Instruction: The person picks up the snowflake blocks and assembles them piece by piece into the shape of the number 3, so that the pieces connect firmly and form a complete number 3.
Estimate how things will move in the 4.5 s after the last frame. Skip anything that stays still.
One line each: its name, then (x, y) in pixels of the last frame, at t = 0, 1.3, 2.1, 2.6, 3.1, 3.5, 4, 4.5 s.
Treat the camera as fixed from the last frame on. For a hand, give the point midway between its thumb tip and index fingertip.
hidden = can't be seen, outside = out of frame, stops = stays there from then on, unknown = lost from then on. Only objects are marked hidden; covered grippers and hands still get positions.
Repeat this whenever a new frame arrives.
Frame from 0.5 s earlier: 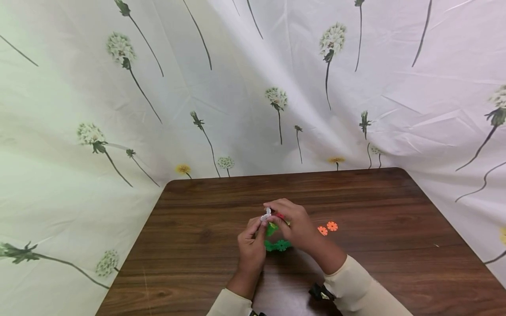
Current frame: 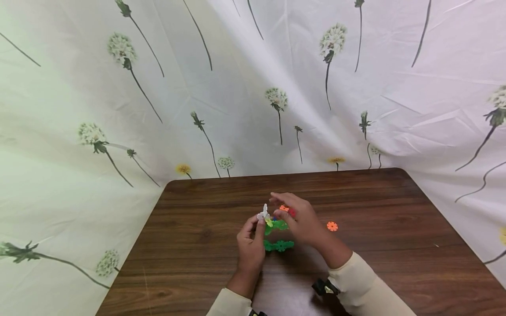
dark red snowflake block: (292, 212) (292, 212) (292, 212) (294, 213) (295, 214) (294, 206) (290, 199) (283, 199)
right hand: (262, 204) (282, 209) (280, 212) (281, 214) (281, 216) (281, 209) (276, 202) (271, 204)

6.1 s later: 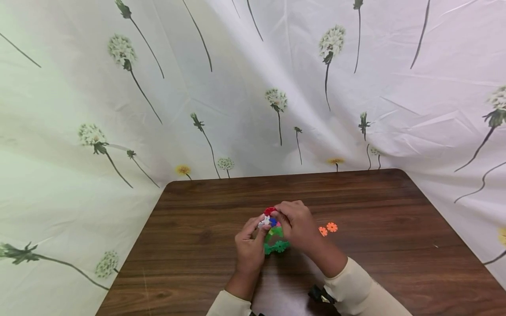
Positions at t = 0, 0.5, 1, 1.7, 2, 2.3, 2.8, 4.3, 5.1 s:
dark red snowflake block: (270, 211) (269, 211) (265, 208) (260, 206) (258, 208) stops
light red snowflake block: (281, 217) (281, 217) (281, 217) (281, 217) (281, 217) (281, 217) (281, 217) (291, 215) (289, 207)
left hand: (258, 218) (259, 218) (253, 214) (251, 214) stops
right hand: (262, 213) (260, 214) (258, 209) (275, 203) (276, 208) (273, 215) (276, 218) (282, 217) (277, 206)

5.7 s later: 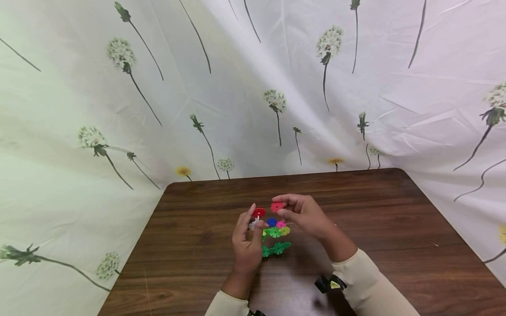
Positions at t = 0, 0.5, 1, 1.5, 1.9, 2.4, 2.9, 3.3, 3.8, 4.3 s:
light red snowflake block: (277, 207) (274, 207) (274, 210) (275, 211) (272, 210) (261, 206) (261, 206) (259, 205) (263, 208) (264, 207)
right hand: (265, 206) (262, 207) (262, 211) (262, 212) (261, 208) (274, 197) (276, 207) (272, 219) (271, 224) (275, 226)

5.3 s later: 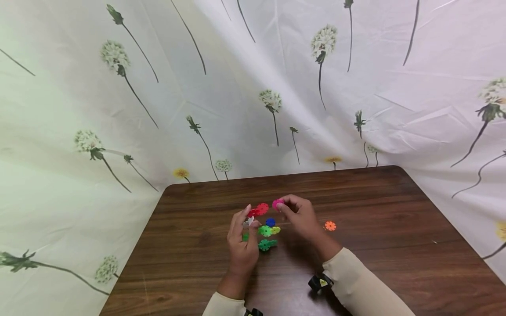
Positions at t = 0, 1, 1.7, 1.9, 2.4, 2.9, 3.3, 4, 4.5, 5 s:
green, yellow and white snowflake block assembly: (263, 232) (263, 232) (263, 232) (263, 232) (263, 230) (260, 229) (258, 229) (252, 229) stops
dark red snowflake block: (253, 212) (255, 213) (258, 214) (257, 214) (255, 213) (251, 212) (246, 211) (239, 211) (232, 217) (234, 214)
light red snowflake block: (263, 209) (264, 210) (266, 212) (265, 212) (263, 210) (260, 208) (255, 208) (248, 207) (238, 209) (239, 207)
pink snowflake block: (277, 205) (275, 204) (274, 206) (274, 206) (272, 205) (269, 204) (264, 203) (256, 203) (243, 201) (245, 198)
left hand: (245, 214) (247, 215) (249, 215) (249, 216) (246, 214) (243, 213) (239, 212) (231, 210) (228, 209) (236, 202)
right hand: (267, 205) (264, 205) (263, 209) (263, 209) (261, 207) (263, 205) (263, 212) (261, 218) (261, 223) (260, 223)

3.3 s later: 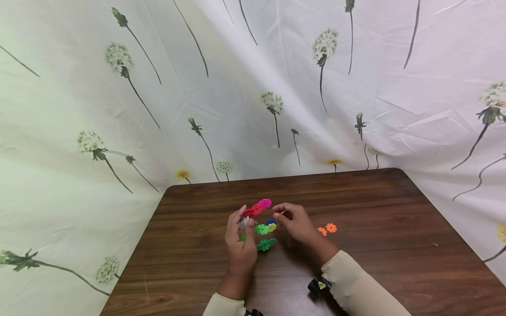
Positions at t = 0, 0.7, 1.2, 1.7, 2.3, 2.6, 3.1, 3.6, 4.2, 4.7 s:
green, yellow and white snowflake block assembly: (259, 230) (253, 230) (248, 231) (250, 229) (251, 225) (252, 225) (254, 225) (256, 226) (260, 228) (261, 229)
dark red snowflake block: (247, 212) (240, 212) (233, 217) (235, 215) (236, 204) (239, 204) (241, 206) (245, 207) hidden hidden
light red snowflake block: (256, 209) (249, 208) (239, 210) (240, 208) (242, 205) (243, 203) (245, 201) (249, 203) (255, 205) (257, 206)
pink snowflake block: (265, 204) (257, 204) (245, 201) (246, 199) (249, 194) (251, 194) (252, 196) (256, 198) (263, 200) (264, 200)
blue snowflake block: (270, 222) (270, 222) (273, 224) (272, 224) (275, 225) (275, 224) (279, 211) (277, 201) stops
left hand: (240, 213) (232, 211) (229, 209) (237, 203) (238, 193) (239, 194) (243, 195) (247, 196) (254, 198) (255, 199)
right hand: (264, 213) (262, 220) (262, 224) (260, 224) (261, 227) (262, 222) (266, 212) (264, 200) stops

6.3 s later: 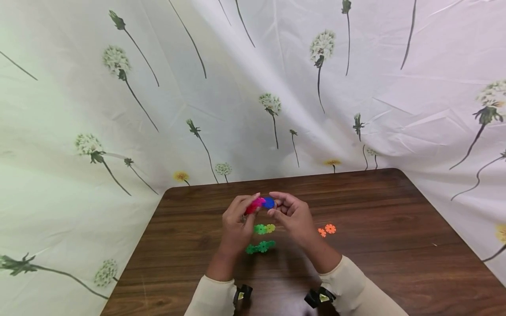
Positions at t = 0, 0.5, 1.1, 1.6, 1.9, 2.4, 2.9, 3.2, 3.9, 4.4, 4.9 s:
dark red snowflake block: (248, 212) (240, 210) stops
light red snowflake block: (252, 208) (245, 206) (243, 207) stops
pink snowflake block: (259, 203) (252, 201) (249, 202) stops
blue snowflake block: (269, 203) (263, 202) (261, 202) stops
orange snowflake block: (283, 211) (283, 211) (283, 211) (283, 211) (283, 211) (283, 211) (282, 211) (283, 212) (281, 213) (271, 206) (270, 202)
right hand: (259, 202) (270, 197) (272, 206) (270, 210) (272, 209) (272, 210) (271, 210) (271, 211) (268, 212) (260, 207) (259, 202)

